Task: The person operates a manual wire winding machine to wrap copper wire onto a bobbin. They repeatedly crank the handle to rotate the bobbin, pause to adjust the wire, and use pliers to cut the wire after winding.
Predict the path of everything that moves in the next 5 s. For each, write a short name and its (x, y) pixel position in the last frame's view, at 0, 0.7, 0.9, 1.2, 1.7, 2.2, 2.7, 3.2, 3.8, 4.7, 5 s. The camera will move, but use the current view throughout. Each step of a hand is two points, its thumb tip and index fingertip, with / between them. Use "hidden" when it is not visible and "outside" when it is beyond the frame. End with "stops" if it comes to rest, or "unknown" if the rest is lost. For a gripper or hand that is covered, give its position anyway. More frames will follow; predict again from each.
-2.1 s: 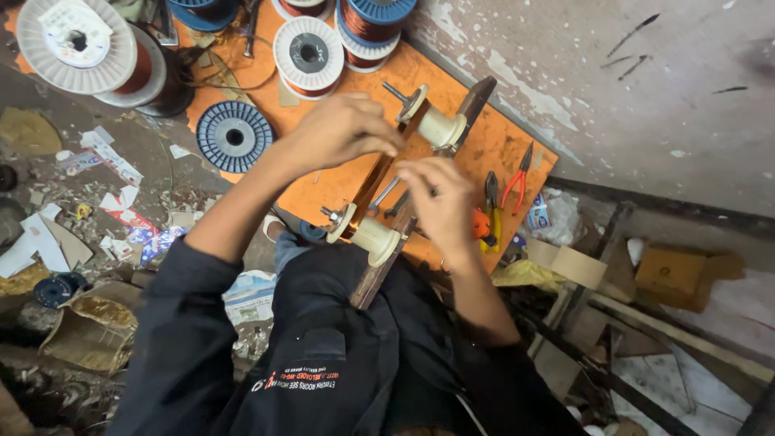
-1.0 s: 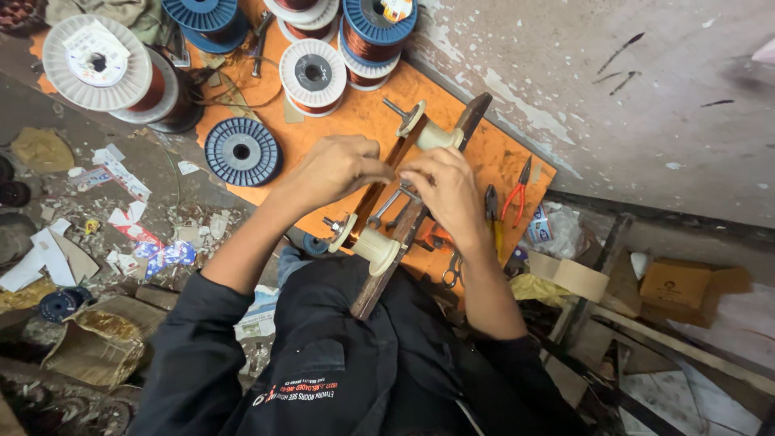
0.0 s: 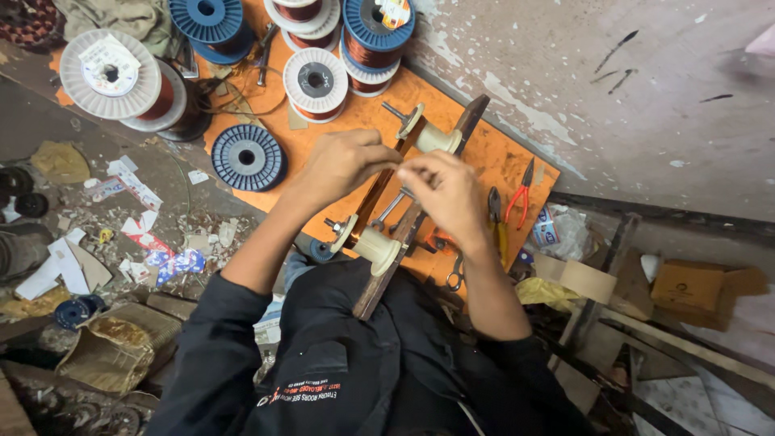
wooden winding arm with two cream bobbins: (419, 206) (419, 206) (419, 206) (419, 206) (419, 206) (411, 207) (410, 195) (368, 192) (373, 199) (384, 184) (378, 191)
orange winder crank handle: hidden hidden hidden hidden (491, 247) (473, 242) (466, 249) (456, 256) (492, 247) (464, 234) (468, 257)
thin copper winding wire: (400, 165) (406, 171) (410, 177) (307, 124) (344, 262) (323, 275) (330, 281) (327, 250) (334, 221) (340, 214) (343, 214)
left hand: (393, 172)/(397, 162) (394, 177)/(393, 160) (395, 195)/(394, 173) (312, 125)/(314, 124) (333, 258)/(351, 263) (314, 280)/(325, 279) (318, 284)/(328, 282) (318, 252)/(328, 253) (331, 221)/(341, 224) (334, 212)/(343, 217) (338, 212)/(347, 217)
right hand: (403, 176)/(405, 167) (422, 175)/(423, 170) (445, 180)/(442, 176) (489, 195)/(485, 190) (486, 257)/(501, 228) (459, 250)/(477, 245) (451, 256)/(464, 254) (436, 268)/(454, 272) (520, 226)/(519, 245) (464, 225)/(472, 229) (470, 258)/(475, 275)

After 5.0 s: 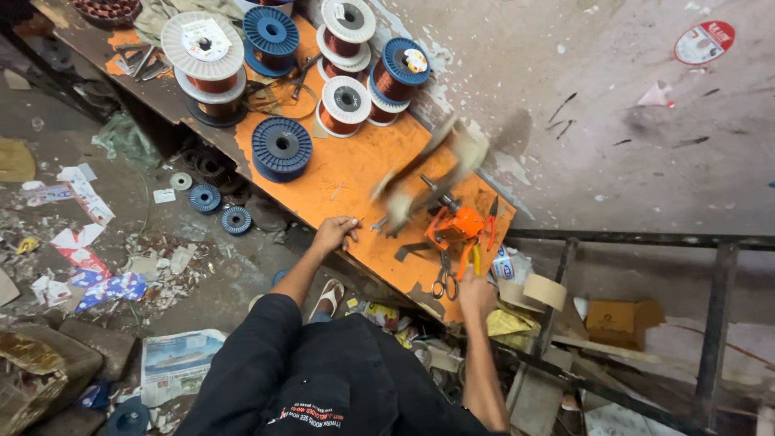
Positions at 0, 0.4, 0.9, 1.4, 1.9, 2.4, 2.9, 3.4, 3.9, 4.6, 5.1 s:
wooden winding arm with two cream bobbins: (436, 176) (425, 178) (417, 180) (424, 183) stops
orange winder crank handle: (469, 264) (499, 243) (479, 216) (480, 254) (496, 223) (474, 256) (500, 221) (482, 255) (498, 215) (508, 242) (472, 249)
right hand: (472, 263)/(473, 282) (526, 216)/(523, 238) (466, 213)/(478, 216) (498, 252)/(498, 273) (518, 204)/(515, 221) (484, 256)/(484, 277) (521, 195)/(519, 215) (485, 258)/(487, 278) (516, 196)/(516, 214) (539, 223)/(532, 243) (468, 245)/(469, 258)

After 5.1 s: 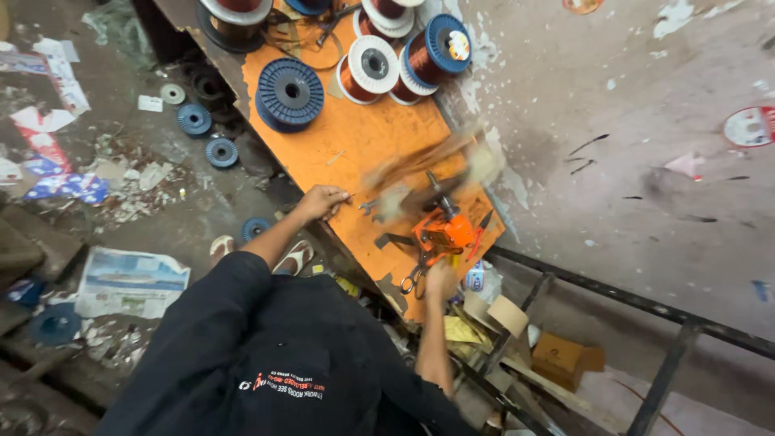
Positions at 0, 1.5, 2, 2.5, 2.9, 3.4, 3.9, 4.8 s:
orange winder crank handle: (446, 258) (487, 237) (466, 273) (456, 250) (478, 263) (448, 254) (496, 246) (494, 239)
right hand: (443, 254)/(440, 266) (502, 229)/(496, 240) (482, 272)/(475, 289) (459, 229)/(453, 237) (505, 265)/(495, 283) (448, 244)/(448, 254) (528, 233)/(518, 251) (524, 226)/(514, 242)

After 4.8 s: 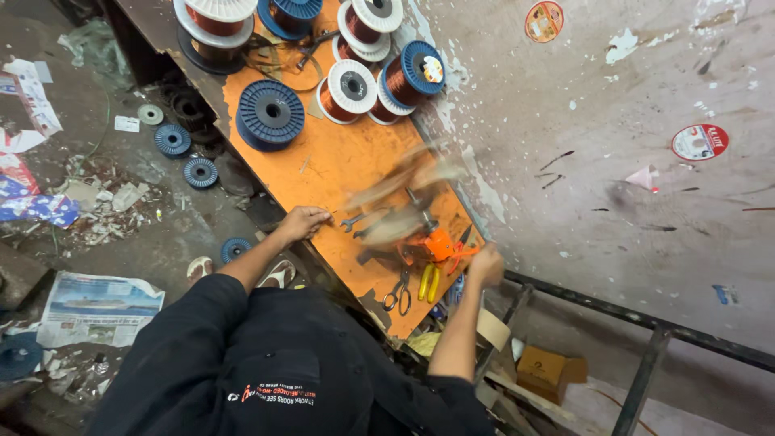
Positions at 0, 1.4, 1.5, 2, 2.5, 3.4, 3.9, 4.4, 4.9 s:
wooden winding arm with two cream bobbins: (409, 196) (414, 191) (411, 194) (414, 183) (412, 179) (420, 192) (418, 192) (416, 191) (411, 189)
orange winder crank handle: (467, 252) (446, 257) (431, 262) (439, 271) (464, 244) (423, 266) (434, 268) (452, 268) (458, 247)
right hand: (493, 238)/(486, 254) (435, 245)/(442, 241) (427, 255)/(428, 253) (440, 268)/(437, 282) (491, 224)/(489, 242) (421, 249)/(414, 260) (437, 273)/(428, 287) (480, 260)/(472, 278) (486, 224)/(486, 247)

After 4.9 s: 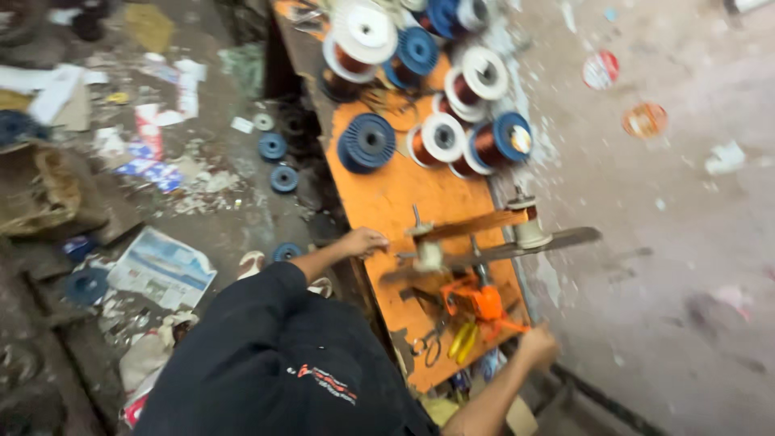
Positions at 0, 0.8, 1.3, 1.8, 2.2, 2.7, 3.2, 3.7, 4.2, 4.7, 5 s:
wooden winding arm with two cream bobbins: (480, 252) (476, 261) (487, 264) (485, 260) (480, 256) (461, 250) (452, 255) (461, 263) (475, 260) (481, 252) (475, 257)
orange winder crank handle: (512, 326) (508, 316) (496, 331) (484, 328) (482, 328) hidden hidden hidden hidden hidden hidden
thin copper winding wire: (391, 242) (398, 245) (397, 251) (420, 254) (418, 250) (398, 233) (388, 243) (379, 248) hidden hidden hidden
left hand: (390, 242)/(389, 252) (393, 244)/(393, 253) (392, 249)/(391, 258) (415, 251)/(416, 260) (413, 248)/(413, 257) (393, 239)/(395, 244) (383, 249)/(384, 252) (372, 244)/(375, 240) (387, 105)/(386, 107) (399, 92)/(394, 93) (402, 95)/(398, 93)
right hand: (549, 312)/(542, 336) (512, 305)/(511, 309) (494, 292)/(495, 281) (489, 289)/(489, 278) (475, 304)/(472, 303) (455, 255)/(469, 250) (445, 224)/(450, 220) (465, 231)/(470, 227) (474, 235)/(479, 233) stops

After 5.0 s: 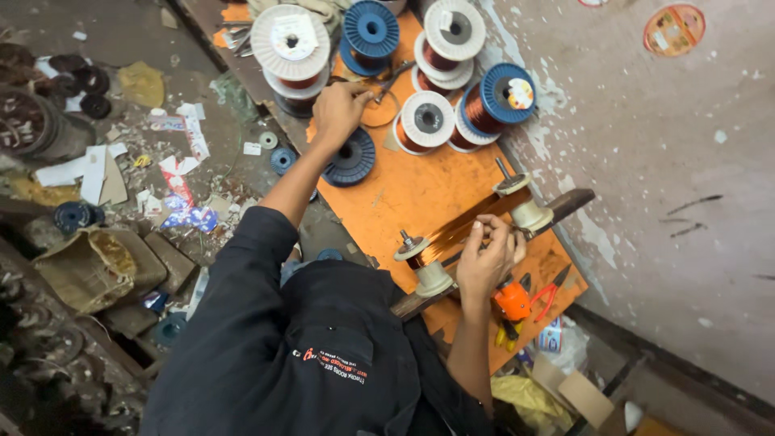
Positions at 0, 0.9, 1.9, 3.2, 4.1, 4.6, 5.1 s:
wooden winding arm with two cream bobbins: (484, 252) (456, 271) (456, 271) (456, 271) (456, 271) (456, 271) (535, 270)
short piece of copper wire: (371, 94) (425, 187) (436, 206) (477, 216) (443, 220) (468, 299) (501, 372)
left hand: (372, 92)/(368, 90) (409, 203)/(407, 192) (407, 217)/(409, 209) (407, 201)/(409, 196) (413, 230)/(417, 221) (390, 138)/(389, 107) (478, 281)/(492, 242)
right hand: (477, 221)/(481, 217) (455, 179)/(455, 159) (489, 205)/(483, 198) (546, 238)/(540, 228) (502, 227)/(498, 218) (530, 310)/(527, 304) outside

